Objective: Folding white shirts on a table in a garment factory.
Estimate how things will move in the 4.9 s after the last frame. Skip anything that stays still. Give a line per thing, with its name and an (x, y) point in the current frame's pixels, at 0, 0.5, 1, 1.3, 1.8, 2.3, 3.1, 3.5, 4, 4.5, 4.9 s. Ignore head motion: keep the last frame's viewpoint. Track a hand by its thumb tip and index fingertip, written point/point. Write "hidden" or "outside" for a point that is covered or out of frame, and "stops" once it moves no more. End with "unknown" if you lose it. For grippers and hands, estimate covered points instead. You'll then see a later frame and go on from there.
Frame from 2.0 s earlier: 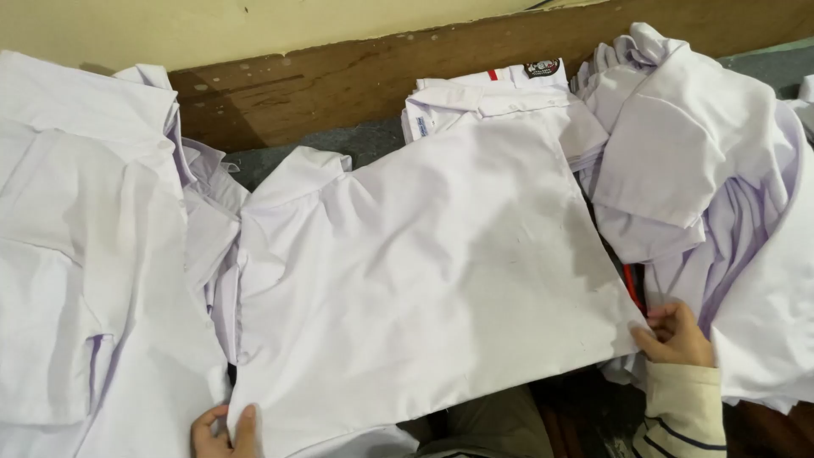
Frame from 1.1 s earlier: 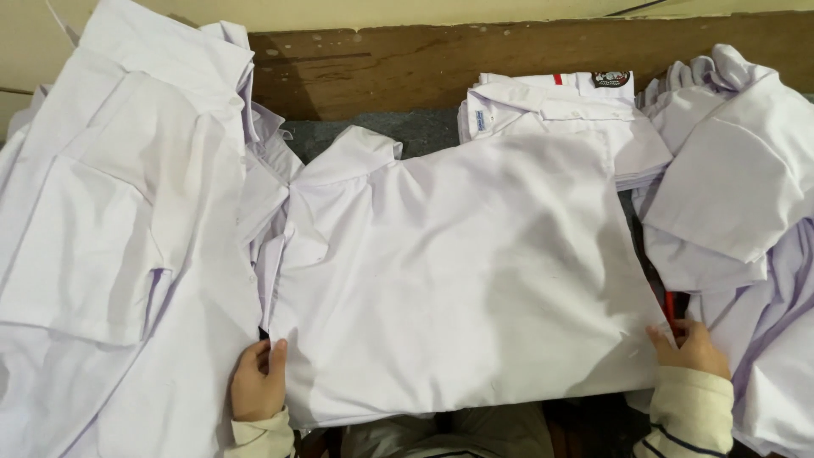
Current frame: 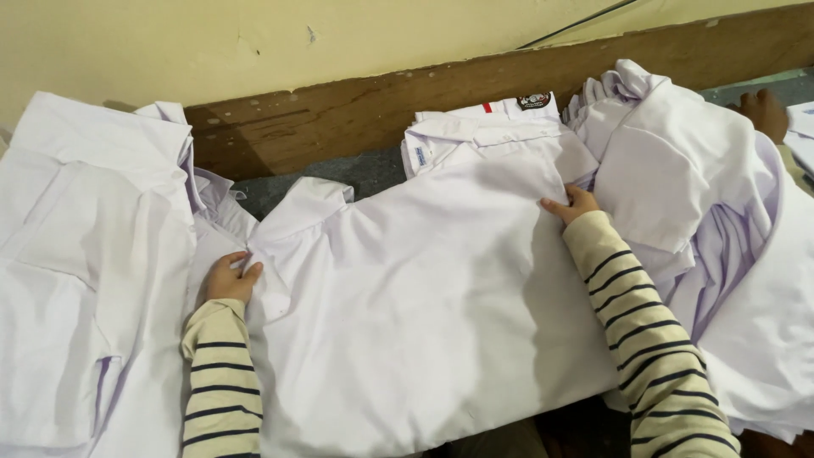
white short-sleeved shirt: (426, 312) (433, 314) (440, 318) (444, 322) (442, 325) (419, 310) (424, 303) (430, 306) stops
left hand: (259, 263)/(242, 255) (278, 246)/(259, 248) (273, 232)/(265, 238) (275, 224)/(264, 230) (290, 209)/(282, 218) (295, 215)/(285, 212) (296, 201)/(284, 192) (303, 209)/(293, 209) (299, 203)/(288, 201) (282, 206)/(281, 189) (326, 213)/(327, 199)
right hand: (543, 200)/(556, 191) (565, 171)/(574, 171) (578, 167)/(580, 169) (565, 162)/(573, 167) (476, 164)/(472, 161) (357, 194)/(376, 202) (365, 175)/(366, 168) (368, 183)/(374, 163) (365, 183)/(366, 161) (364, 184)/(370, 159) (334, 221)/(326, 205)

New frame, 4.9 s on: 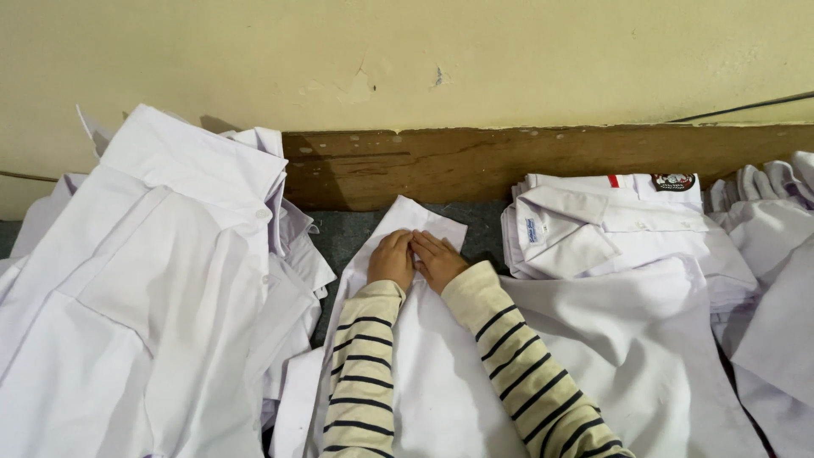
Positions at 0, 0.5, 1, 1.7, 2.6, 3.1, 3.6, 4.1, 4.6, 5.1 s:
left hand: (408, 252)/(412, 236) (401, 249)/(397, 228) (381, 248)/(365, 249) (409, 250)/(415, 234) (402, 254)/(394, 227) stops
right hand: (416, 263)/(410, 243) (437, 247)/(450, 222) (416, 255)/(416, 232) (411, 262)/(409, 240) (409, 239)/(397, 216) (439, 235)/(450, 211) (440, 261)/(455, 233) (471, 262)/(462, 258) (478, 245)/(469, 216) (427, 246)/(421, 220)

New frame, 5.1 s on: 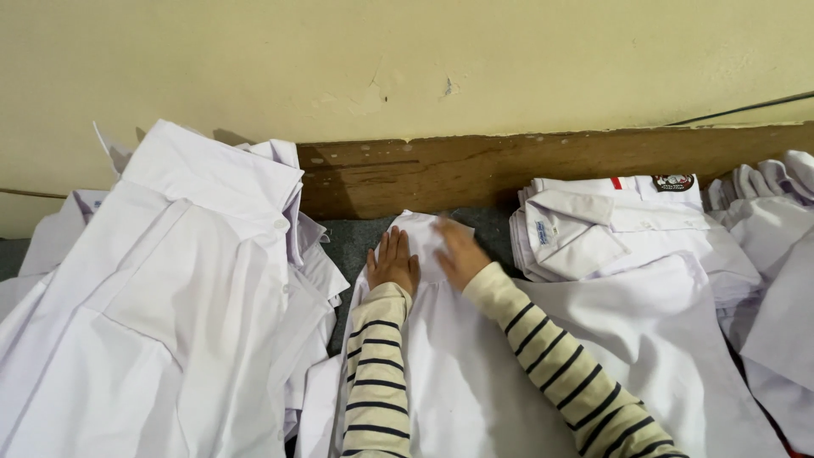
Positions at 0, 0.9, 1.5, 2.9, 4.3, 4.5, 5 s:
left hand: (414, 257)/(403, 234) (405, 258)/(392, 234) (407, 256)/(395, 234) (381, 266)/(364, 247) (497, 274)/(495, 266) (479, 258)/(477, 252) (464, 200)/(452, 195)
right hand: (438, 250)/(432, 225) (405, 258)/(398, 241) (448, 356)/(439, 313) (676, 227)/(669, 230) (663, 245)/(673, 248) stops

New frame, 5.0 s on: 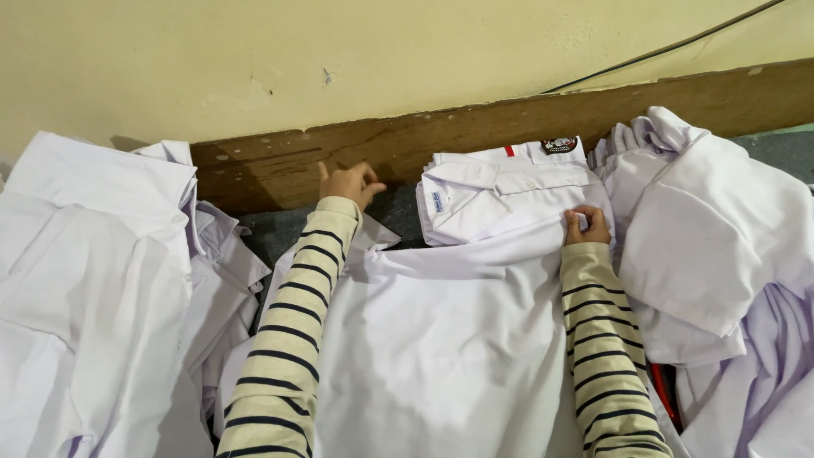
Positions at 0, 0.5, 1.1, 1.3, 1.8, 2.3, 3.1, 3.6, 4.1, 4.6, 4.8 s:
left hand: (383, 184)/(373, 181) (414, 250)/(414, 242) (419, 250)/(415, 244) (411, 238)/(406, 235) (289, 191)/(290, 176) (314, 242)/(299, 243) (312, 297)/(307, 267) (256, 287)/(246, 274) (322, 296)/(324, 279) (399, 281)/(395, 261) (391, 263)/(386, 253)

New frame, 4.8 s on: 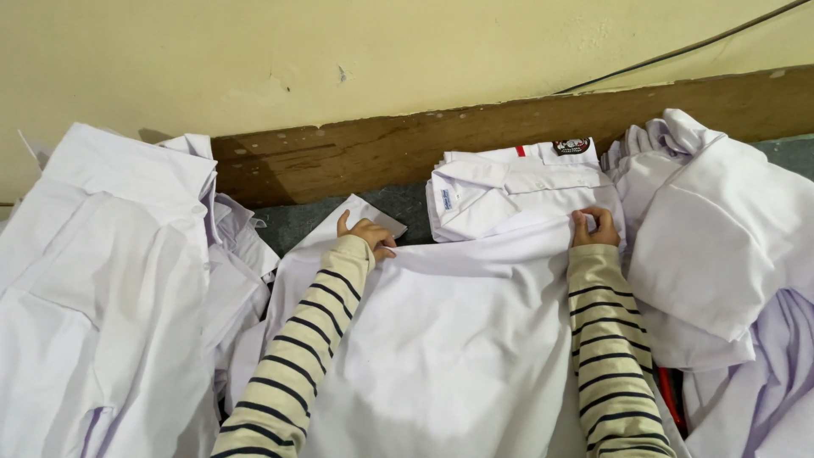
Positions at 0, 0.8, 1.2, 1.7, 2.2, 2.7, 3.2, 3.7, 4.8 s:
white short-sleeved shirt: (453, 352) (457, 351) (455, 350) (455, 351) (454, 350) (457, 346) (460, 349) (461, 357) (456, 391)
left hand: (395, 254)/(391, 244) (336, 191)/(345, 172) (396, 264)/(384, 252) (380, 250)/(373, 249) (408, 250)/(402, 243) (275, 180)/(273, 193) (336, 217)/(332, 220) (310, 273)/(306, 248) (277, 429)/(276, 396)
right hand: (576, 210)/(585, 212) (578, 210)/(587, 213) (579, 210)/(588, 212) (579, 208)/(588, 211) (577, 209)/(587, 213) (582, 209)/(591, 212) (587, 211)/(595, 213) (585, 211)/(592, 210) (674, 386)/(680, 369)

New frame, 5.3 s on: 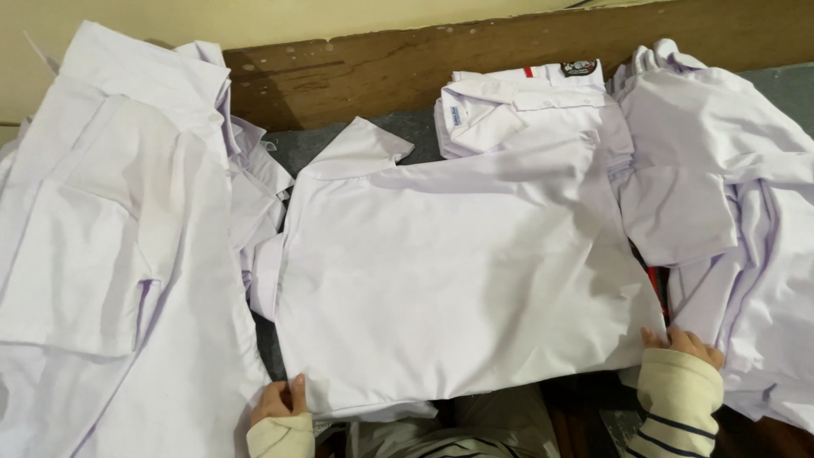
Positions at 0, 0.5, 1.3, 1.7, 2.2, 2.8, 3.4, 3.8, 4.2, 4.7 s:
white short-sleeved shirt: (464, 277) (471, 279) (460, 274) (465, 274) (479, 273) (486, 267) stops
left hand: (299, 379)/(289, 389) (293, 386)/(283, 390) (306, 381)/(306, 391) (315, 382)/(312, 393) (316, 250)/(302, 246) (312, 228)/(301, 235) (309, 221)/(304, 221) (334, 237)/(327, 228) (351, 229)/(331, 213) (357, 319)/(321, 300)
right hand: (649, 327)/(661, 348) (672, 339)/(684, 337) (353, 232)/(339, 204) (347, 211)/(334, 187) (354, 213)/(338, 202) (356, 215)/(335, 208) (361, 215)/(334, 209) (355, 216)/(321, 204) (338, 215)/(313, 213) (319, 214)/(303, 203)

